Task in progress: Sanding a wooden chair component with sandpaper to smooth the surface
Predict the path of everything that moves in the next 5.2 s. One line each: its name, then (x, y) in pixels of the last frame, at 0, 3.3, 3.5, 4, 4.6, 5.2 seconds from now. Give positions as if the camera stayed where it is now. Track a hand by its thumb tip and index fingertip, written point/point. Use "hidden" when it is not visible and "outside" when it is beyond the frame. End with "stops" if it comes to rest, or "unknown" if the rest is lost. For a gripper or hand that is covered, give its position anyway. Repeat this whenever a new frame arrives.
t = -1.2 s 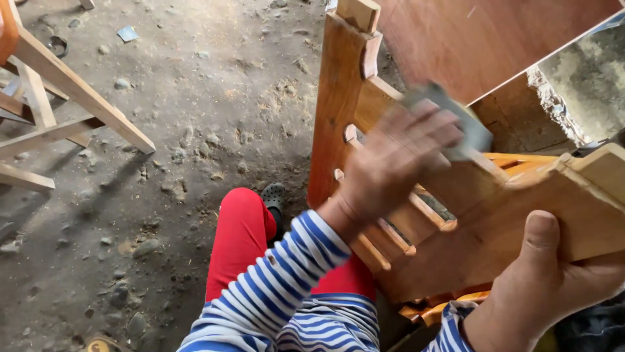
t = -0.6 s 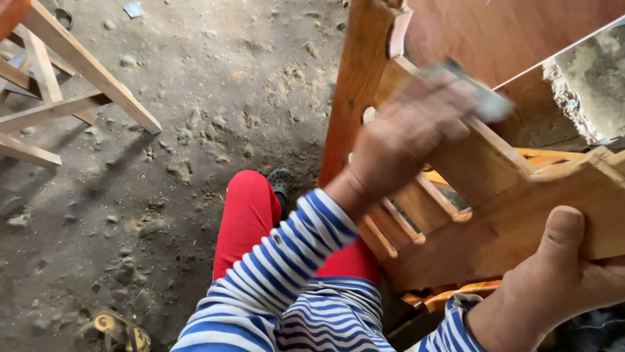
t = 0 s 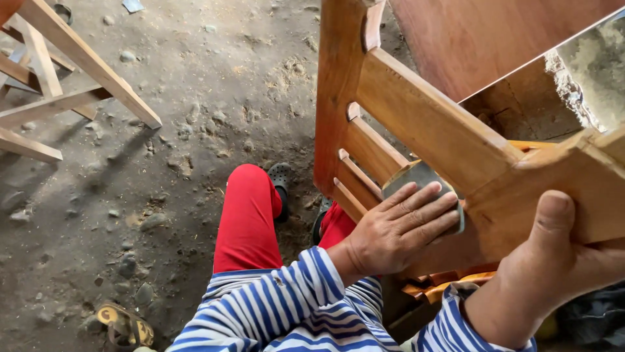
slatted wooden chair back: (435, 156) (422, 172) (420, 160) (411, 139) (334, 174) (329, 184)
gray sandpaper piece: (422, 191) (296, 141) (293, 145) (281, 104) (269, 167) (189, 223)
left hand: (428, 234)/(455, 215) (280, 149)/(302, 163) (279, 155)/(298, 158) (272, 114)/(298, 124) (258, 190)/(271, 185) (180, 229)/(194, 246)
right hand: (563, 193)/(614, 174) (500, 241)/(504, 238) (506, 221)/(512, 223) unknown

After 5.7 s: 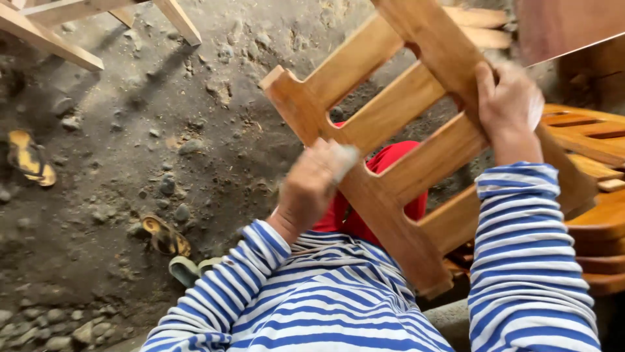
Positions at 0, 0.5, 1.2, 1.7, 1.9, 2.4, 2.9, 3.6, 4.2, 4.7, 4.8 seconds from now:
slatted wooden chair back: (420, 137) (386, 155) (383, 148) (368, 146) (355, 157) (350, 160) (348, 163) (344, 163) (345, 150) (341, 149) (348, 148)
gray sandpaper piece: (341, 159) (312, 110) (310, 112) (242, 70) (211, 109) (196, 150) (250, 162) (289, 210) (369, 226) (424, 225) (431, 228)
left hand: (340, 172)/(354, 156) (317, 126)/(322, 118) (314, 129)/(318, 118) (246, 72)/(233, 91) (218, 106)/(207, 123) (203, 147)/(192, 160) (259, 171)/(259, 152) (293, 230)/(312, 214) (362, 246)/(389, 237) (418, 247)/(443, 235) (425, 250)/(452, 239)
right hand: (480, 66)/(488, 75) (433, 112)/(442, 118) (427, 106)/(436, 113) (400, 100)/(411, 95) (374, 105)/(386, 95) (332, 183)/(351, 149) (358, 225)/(365, 196) (428, 233)/(438, 225) (472, 209)/(448, 205) (471, 201)/(444, 195) (478, 204)/(446, 195)

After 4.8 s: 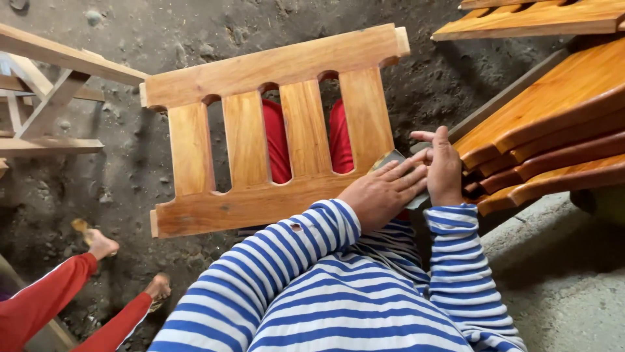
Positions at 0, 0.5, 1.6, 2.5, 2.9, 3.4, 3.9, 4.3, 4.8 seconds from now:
slatted wooden chair back: (278, 133) (280, 134) (281, 138) (288, 122) (285, 115) (281, 143) (276, 151) (278, 152) (282, 152)
gray sandpaper piece: (402, 176) (309, 204) (373, 174) (398, 124) (401, 130) (389, 139) (412, 124) (352, 177) (389, 148)
left hand: (404, 201)/(429, 180) (317, 227)/(335, 202) (229, 102)/(206, 82) (231, 110)/(208, 80) (241, 51)/(228, 53) (223, 75)/(224, 92) (210, 88)/(211, 105) stops
right hand: (439, 131)/(408, 133) (442, 128)/(408, 133) (368, 188)/(371, 158) (384, 130)/(395, 106) (387, 137)/(396, 116) (376, 149)/(384, 125) (391, 131)/(400, 119) (333, 189)/(336, 169) (368, 153)/(371, 136)

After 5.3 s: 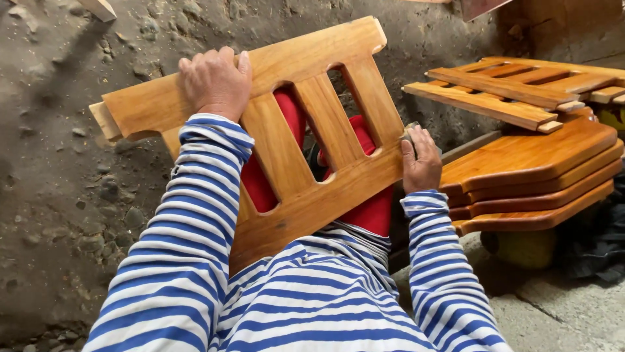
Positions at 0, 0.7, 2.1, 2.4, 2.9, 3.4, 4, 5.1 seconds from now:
gray sandpaper piece: (412, 140) (432, 152) (413, 179) (408, 166) (422, 148) (396, 167) (391, 169) (390, 168)
right hand: (403, 144)/(410, 129) (461, 146)/(449, 147) (420, 166)/(427, 155) (401, 161)/(401, 153) (420, 145)/(421, 142) (391, 163)/(392, 160) (388, 166)/(389, 166) (387, 166)/(383, 163)

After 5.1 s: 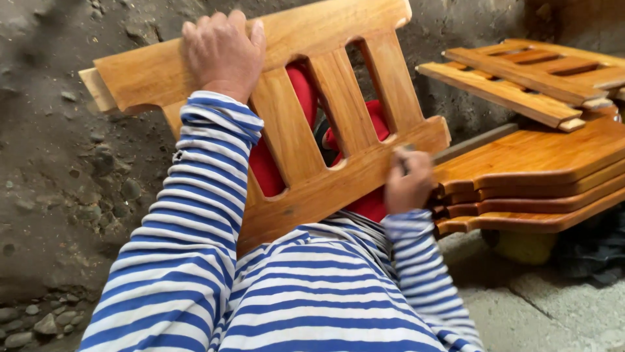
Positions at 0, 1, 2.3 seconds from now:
slatted wooden chair back: (298, 122) (294, 118) (328, 119)
gray sandpaper piece: (402, 159) (391, 188) (382, 121)
left hand: (257, 24)/(238, 32) (256, 26)/(232, 42) (259, 69)/(235, 82)
right hand: (399, 157)/(396, 154) (384, 189)/(386, 191) (383, 129)/(382, 119)

